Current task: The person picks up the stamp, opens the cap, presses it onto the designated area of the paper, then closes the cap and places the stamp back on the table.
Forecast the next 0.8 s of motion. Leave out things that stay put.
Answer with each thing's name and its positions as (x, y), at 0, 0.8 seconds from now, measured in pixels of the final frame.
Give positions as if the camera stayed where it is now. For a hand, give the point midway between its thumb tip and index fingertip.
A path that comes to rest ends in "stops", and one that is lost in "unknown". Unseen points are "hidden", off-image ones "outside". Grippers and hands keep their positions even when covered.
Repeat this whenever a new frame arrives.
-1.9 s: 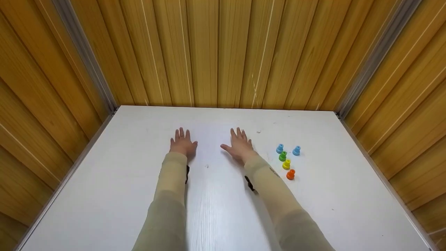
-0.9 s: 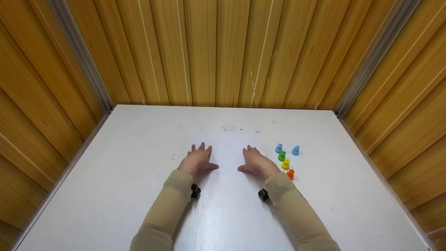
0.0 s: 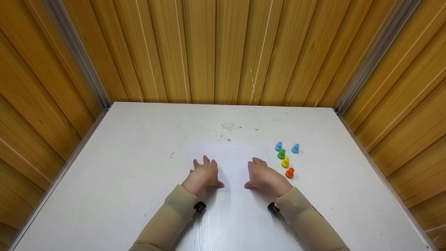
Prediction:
right hand: (251, 177) (272, 148)

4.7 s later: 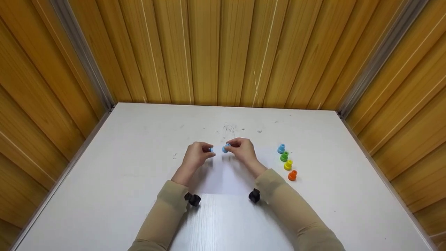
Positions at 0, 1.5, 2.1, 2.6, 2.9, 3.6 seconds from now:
light blue stamp: hidden (224, 153) (239, 141) (235, 149) (234, 150) (237, 148)
light blue stamp cap: hidden (210, 153) (217, 150) (228, 151) (229, 151) (234, 150)

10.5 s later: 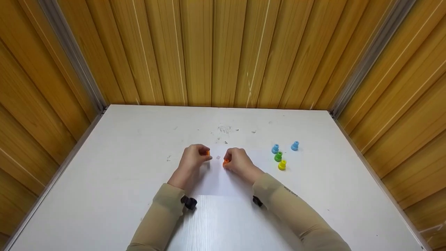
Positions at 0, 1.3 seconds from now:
orange stamp: (226, 164) (234, 153)
orange stamp cap: (208, 153) (227, 153)
left hand: (213, 157) (231, 156)
right hand: (228, 167) (239, 154)

